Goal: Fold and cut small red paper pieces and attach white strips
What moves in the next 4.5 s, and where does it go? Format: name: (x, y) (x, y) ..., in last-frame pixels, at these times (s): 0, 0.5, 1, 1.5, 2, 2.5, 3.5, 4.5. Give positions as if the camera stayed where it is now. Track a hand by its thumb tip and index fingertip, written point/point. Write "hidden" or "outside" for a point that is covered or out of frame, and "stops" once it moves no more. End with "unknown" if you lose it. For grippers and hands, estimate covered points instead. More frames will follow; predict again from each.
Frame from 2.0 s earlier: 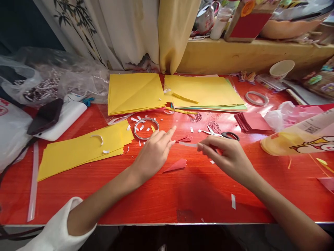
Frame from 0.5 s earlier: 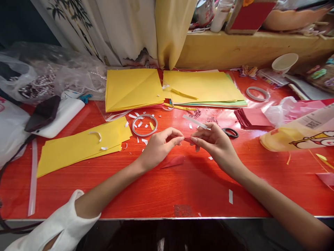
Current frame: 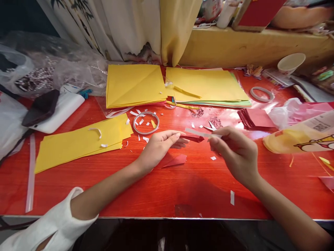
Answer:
small folded red paper piece: (192, 139) (184, 140) (183, 141) (182, 142) (188, 143) (185, 148) stops
white tape strip: (197, 132) (190, 138) (190, 139) (189, 139) (197, 118) (193, 121) (197, 116) (189, 118)
left hand: (182, 134)/(187, 137) (181, 134)/(189, 136) (180, 135)/(189, 136) (181, 135)/(190, 137) (180, 137)/(185, 138) (186, 144)/(186, 141) (186, 138)/(182, 150) (174, 121)/(180, 128)
right hand: (209, 136)/(211, 141) (202, 138)/(204, 147) (202, 137)/(203, 146) (200, 139)/(202, 147) (195, 139)/(195, 124) (187, 151)/(188, 129) (188, 152)/(190, 122) (186, 152)/(185, 128)

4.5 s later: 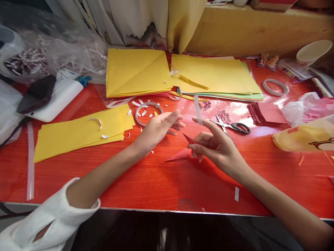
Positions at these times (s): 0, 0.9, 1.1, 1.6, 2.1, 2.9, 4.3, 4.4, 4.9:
small folded red paper piece: (189, 140) (188, 142) (189, 134) (192, 132) (192, 134) (190, 137) (189, 138) (189, 139) (189, 133)
white tape strip: (198, 109) (169, 103) (182, 134) (194, 144) (197, 143) (195, 145) (188, 145) (188, 146) (189, 141)
left hand: (181, 111)/(186, 121) (154, 87)/(164, 96) (183, 117)/(191, 115) (197, 138)/(191, 108) (196, 136)/(189, 114) (192, 132)/(192, 130) (189, 131)/(191, 132) (190, 132)/(192, 133) (191, 136)/(193, 130)
right hand: (192, 146)/(192, 120) (191, 147)/(203, 110) (193, 140)/(188, 129) (196, 138)/(195, 130) (196, 140)/(193, 132) (192, 140)/(190, 136) (192, 142)/(182, 133) (191, 145)/(181, 138) (193, 142)/(188, 138)

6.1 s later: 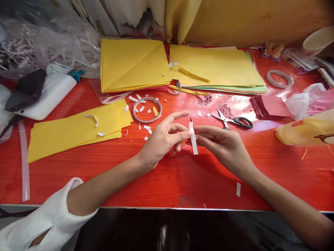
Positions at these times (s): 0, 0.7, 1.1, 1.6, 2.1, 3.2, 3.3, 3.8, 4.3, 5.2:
small folded red paper piece: (192, 127) (191, 128) (190, 128) (188, 130) (187, 132) (187, 130) (187, 130) (186, 132) stops
white tape strip: (194, 138) (192, 137) (192, 139) (191, 141) (189, 144) (188, 141) stops
left hand: (196, 132)/(192, 115) (197, 132)/(191, 115) (194, 129)/(191, 119) (192, 128)/(191, 129) (193, 129)/(189, 133) (191, 129)/(187, 132) (191, 128)/(187, 132) (193, 128)/(186, 132) (194, 130)/(188, 133) (193, 130)/(187, 136)
right hand: (196, 138)/(191, 134) (196, 139)/(190, 135) (194, 139)/(188, 136) (194, 141)/(186, 136) (193, 143)/(184, 138) (191, 142)/(179, 133) (191, 141)/(179, 133) (189, 141)/(177, 135) (189, 141)/(178, 141) (188, 146)/(181, 148)

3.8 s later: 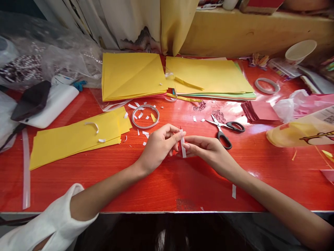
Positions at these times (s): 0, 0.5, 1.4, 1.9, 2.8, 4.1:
white tape strip: (183, 145) (184, 146) (184, 145) (184, 141) (181, 142) (180, 138)
left hand: (188, 133)/(182, 137) (188, 135)/(184, 138) (188, 135)/(183, 141) (183, 126)/(181, 140) (184, 129)/(181, 135) (190, 137)/(181, 141)
right hand: (184, 146)/(173, 140) (184, 146)/(174, 146) (183, 150)/(177, 152) (182, 152)/(182, 159) (182, 152)/(183, 163) (182, 153)/(180, 160)

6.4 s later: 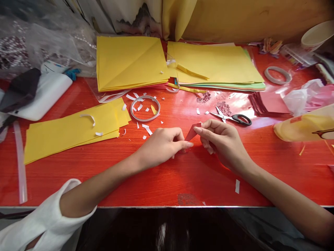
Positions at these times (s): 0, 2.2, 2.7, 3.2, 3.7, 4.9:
small folded red paper piece: (192, 132) (183, 123) (179, 121) (175, 120) (175, 114) (181, 131)
black-handled scissors: (228, 119) hidden (248, 101) (208, 131) (206, 133) (203, 137)
left hand: (195, 143)/(182, 150) (187, 123)/(185, 134) (184, 119)/(182, 120) (179, 111)/(180, 117) (182, 115)/(182, 118) (184, 119)/(185, 130)

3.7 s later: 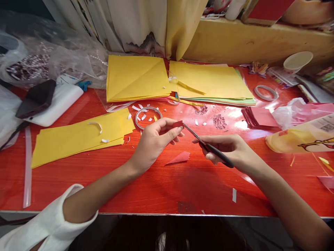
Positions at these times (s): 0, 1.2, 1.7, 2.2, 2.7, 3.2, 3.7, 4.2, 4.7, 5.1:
small folded red paper piece: (177, 126) (182, 141) (182, 141) (182, 141) (181, 141) hidden hidden hidden hidden hidden
black-handled scissors: (204, 144) (202, 147) (201, 147) (200, 145) (199, 142) (204, 130) (198, 135) (199, 137) (200, 142) (206, 144)
left hand: (183, 127)/(183, 129) (185, 130)/(186, 140) (185, 131)/(185, 139) (185, 130)/(185, 139) (184, 130)/(185, 139) (176, 131)/(179, 128) (182, 132)/(183, 135) (181, 133)/(181, 139) (183, 142)/(185, 145) (184, 146)/(188, 150)
right hand: (201, 159)/(191, 142) (202, 158)/(188, 148) (200, 156)/(188, 149) (200, 156)/(188, 148) (201, 149)/(190, 145) (198, 145)/(202, 120) (201, 143)/(201, 118) (203, 143)/(200, 119) (202, 146)/(201, 122) (202, 146)/(204, 129)

